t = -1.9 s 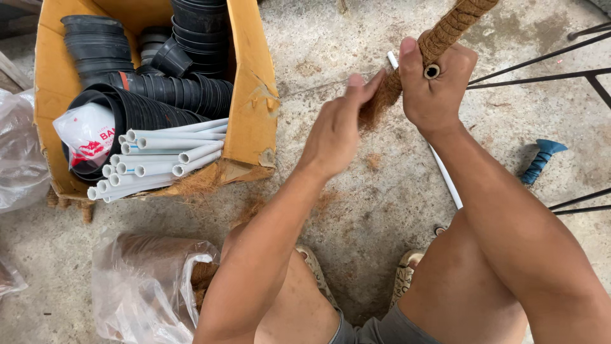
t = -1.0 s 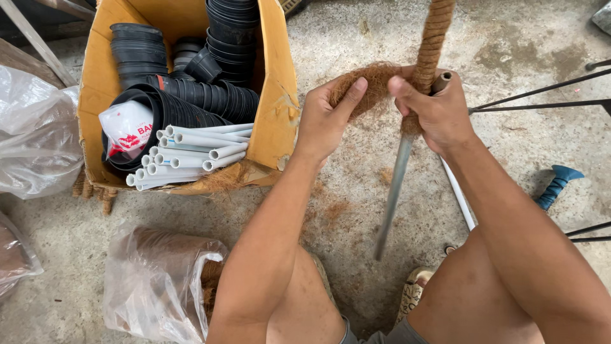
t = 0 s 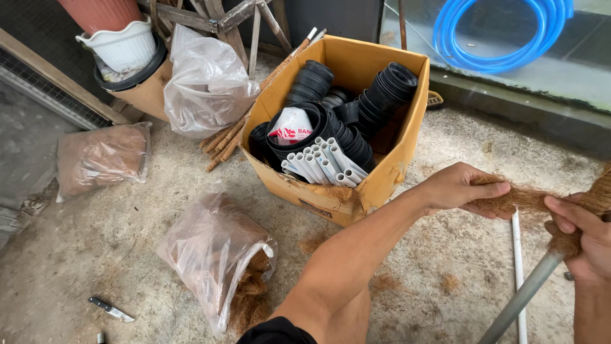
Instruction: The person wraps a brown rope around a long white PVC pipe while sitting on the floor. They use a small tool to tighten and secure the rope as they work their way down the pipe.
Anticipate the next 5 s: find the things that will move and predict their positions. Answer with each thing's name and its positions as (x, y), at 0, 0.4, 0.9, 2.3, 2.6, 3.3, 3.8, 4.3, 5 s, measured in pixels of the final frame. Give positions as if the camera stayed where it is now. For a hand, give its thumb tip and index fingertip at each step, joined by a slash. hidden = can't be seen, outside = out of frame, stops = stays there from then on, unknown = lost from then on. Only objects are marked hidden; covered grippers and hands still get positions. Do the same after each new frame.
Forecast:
pipe wrapped in brown coir: (592, 205) (590, 219) (575, 223) (589, 234) (564, 227) (570, 225) (556, 225) (594, 230) (558, 219)
cardboard spool of black thread: (606, 231) (601, 235) (596, 239) outside (589, 239) (592, 238) (579, 236) outside (578, 234)
tuft of brown coconut fiber: (516, 198) (512, 203) (508, 233) (486, 179) (516, 208) (506, 196) (518, 218) (521, 199) (515, 210)
left hand: (507, 190)/(510, 194) (510, 202)/(510, 201) (513, 225)/(505, 218) (499, 170)/(500, 168) (536, 214)/(533, 212) (523, 206)/(523, 200) (519, 231)/(537, 214) (534, 205)/(547, 192) (533, 221)/(536, 211)
right hand: (554, 204)/(573, 214) (551, 213)/(559, 215) (538, 228)/(541, 239) (555, 238)/(552, 235) (528, 226)/(536, 236) (532, 223)/(529, 221) (525, 231)/(526, 240) (550, 218)/(548, 222) (530, 226)/(529, 224)

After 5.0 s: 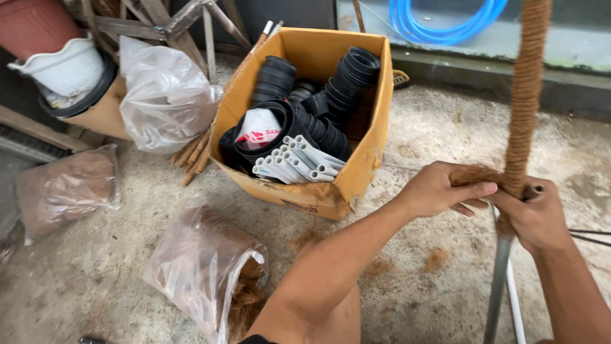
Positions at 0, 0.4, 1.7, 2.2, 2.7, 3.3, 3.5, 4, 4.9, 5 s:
pipe wrapped in brown coir: (515, 180) (528, 184) (540, 191) (567, 187) (560, 184) (563, 180) (582, 181) (576, 191) (544, 179) (513, 165)
cardboard spool of black thread: (534, 191) (551, 197) (564, 202) (589, 197) (574, 197) (564, 201) (587, 201) (601, 209) (594, 198) outside
tuft of brown coconut fiber: (475, 179) (481, 186) (487, 190) (490, 199) (503, 208) (494, 212) (511, 214) hidden hidden hidden
left hand: (491, 187)/(494, 175) (491, 188)/(494, 181) (491, 184)/(503, 183) (497, 198)/(508, 197) (503, 213)/(520, 212) (503, 197)/(495, 216) (521, 200)/(514, 214) (542, 222)/(515, 214) (529, 196)/(522, 200) (526, 182)/(509, 200)
right hand: (491, 190)/(490, 189) (500, 197)/(496, 193) (511, 192)/(508, 193) (552, 170)/(550, 204) (543, 170)/(547, 199) (547, 166)/(536, 200) (568, 163)/(548, 200) (573, 178)/(560, 208) (575, 170)/(555, 204) (600, 172)/(562, 204)

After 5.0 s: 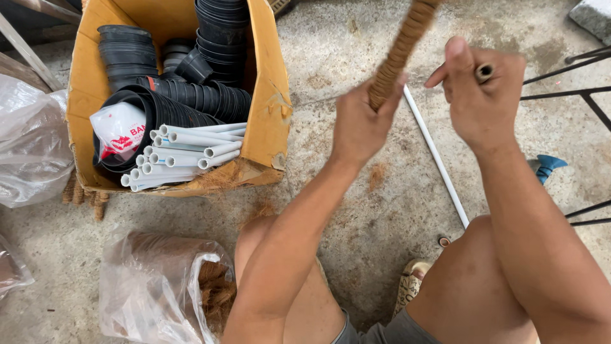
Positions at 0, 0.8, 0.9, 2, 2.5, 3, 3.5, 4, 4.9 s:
pipe wrapped in brown coir: (390, 72) (334, 70) (345, 80) (420, 66) (434, 74) (421, 62) (412, 68) (384, 91) (398, 84)
cardboard spool of black thread: (484, 72) (498, 71) (509, 71) (433, 77) (454, 79) (435, 72) (427, 77) (472, 61) (411, 95)
tuft of brown coconut fiber: hidden hidden hidden (391, 115) (390, 128) hidden hidden hidden hidden
left hand: (406, 86)/(400, 110) (369, 79)/(350, 107) (385, 102)/(360, 115) (378, 105)/(389, 103) (384, 113)/(401, 129) (380, 111)/(375, 85) (382, 104)/(374, 88) (398, 119)/(385, 131) (387, 123)/(371, 104)
right hand: (460, 51)/(442, 96) (472, 53)/(477, 100) (467, 58)/(466, 94) (391, 70)/(393, 92) (411, 95)/(394, 90) (398, 57)/(404, 93) (395, 57)/(400, 95) (416, 81)/(422, 76) (369, 98)/(375, 106)

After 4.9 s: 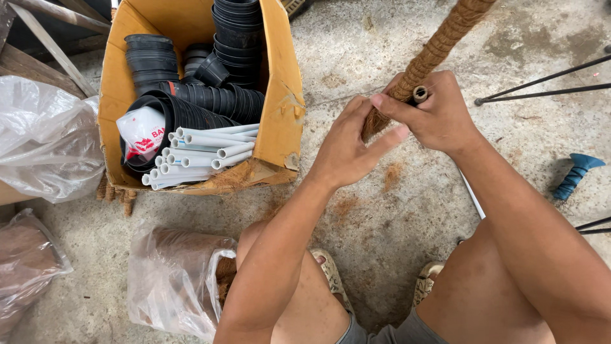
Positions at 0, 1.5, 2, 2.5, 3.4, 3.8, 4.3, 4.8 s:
pipe wrapped in brown coir: (407, 84) (397, 101) (367, 80) (385, 73) (499, 231) (470, 146) (465, 128) (456, 130)
cardboard spool of black thread: (420, 95) hidden hidden (496, 152) (529, 78) (573, 239) (490, 139) (491, 132)
left hand: (395, 124)/(381, 104) (398, 127)/(384, 107) (375, 96)/(368, 101) (384, 91)/(379, 90) (452, 219)/(456, 215) (448, 162)/(439, 169) (459, 178)/(443, 187) (445, 168)/(431, 173)
right hand: (377, 99)/(383, 107) (437, 51)/(448, 81) (446, 71)/(463, 90) (463, 145)/(496, 153) (482, 101)/(544, 95) (513, 221)/(565, 243) (439, 145)/(438, 142) (447, 126)/(437, 130)

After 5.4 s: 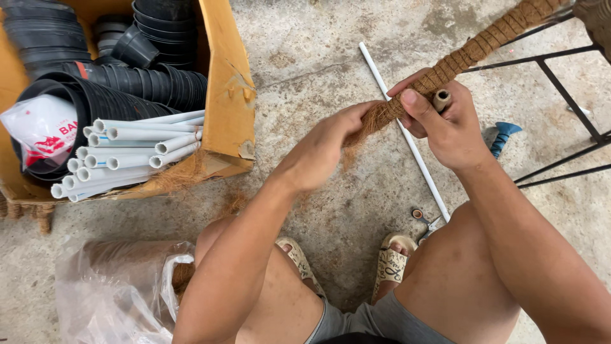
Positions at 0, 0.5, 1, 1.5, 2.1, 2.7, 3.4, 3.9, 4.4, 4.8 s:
pipe wrapped in brown coir: (420, 88) (419, 87) (404, 107) (366, 73) (429, 105) (439, 102) (430, 89) (422, 85) (420, 100) (392, 89)
cardboard spool of black thread: (441, 99) (434, 102) (500, 90) (461, 135) (474, 95) (467, 106) (460, 87) (448, 86) (468, 94) (532, 96)
tuft of brown coconut fiber: (361, 132) hidden hidden hidden (375, 131) (365, 118) hidden hidden hidden hidden
left hand: (369, 124)/(375, 115) (375, 116)/(367, 125) (396, 141)/(385, 132) (360, 98)/(351, 106) (400, 139)/(392, 127) (360, 103)/(367, 109) (382, 125)/(383, 98) (390, 113)/(379, 105) (400, 131)/(380, 120) (384, 120)/(362, 114)
right hand: (407, 94)/(394, 98) (400, 96)/(387, 97) (453, 93)/(467, 109) (431, 125)/(469, 148) (435, 79)/(435, 90) (424, 97)/(423, 103) (423, 75)/(422, 92) (414, 69)/(413, 91) (428, 98)/(457, 121) (483, 98)/(487, 127)

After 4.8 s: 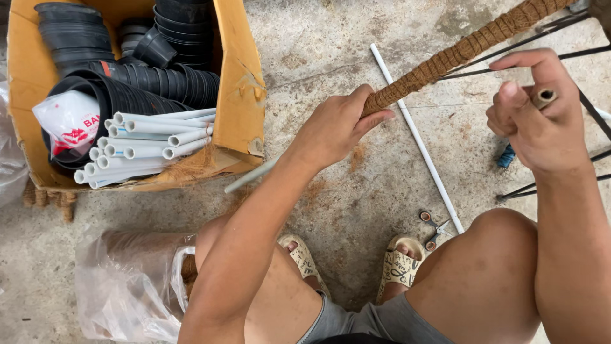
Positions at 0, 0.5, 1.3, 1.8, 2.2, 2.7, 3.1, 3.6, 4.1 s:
pipe wrapped in brown coir: (401, 88) (396, 83) (441, 237) outside (451, 107) (428, 87) (428, 122) (426, 204) (407, 234)
cardboard spool of black thread: (544, 97) (475, 199) (539, 59) (402, 123) (425, 295) (550, 251) (509, 117) (436, 69) (450, 108)
left hand: (392, 118)/(371, 112) (384, 103)/(363, 98) (409, 210)/(404, 198) (450, 163)/(436, 153) (445, 130)/(425, 134) (438, 108)/(412, 130) (428, 153)/(405, 162) (408, 222)/(394, 216) (382, 233)/(376, 218)
right hand: (493, 98)/(496, 128) (431, 192)/(480, 189) (494, 81)/(531, 88) (360, 129)/(427, 143) (402, 261)/(422, 270) (512, 216)/(518, 256) (480, 121)/(512, 142) (407, 93)/(449, 100) (412, 127)/(476, 144)

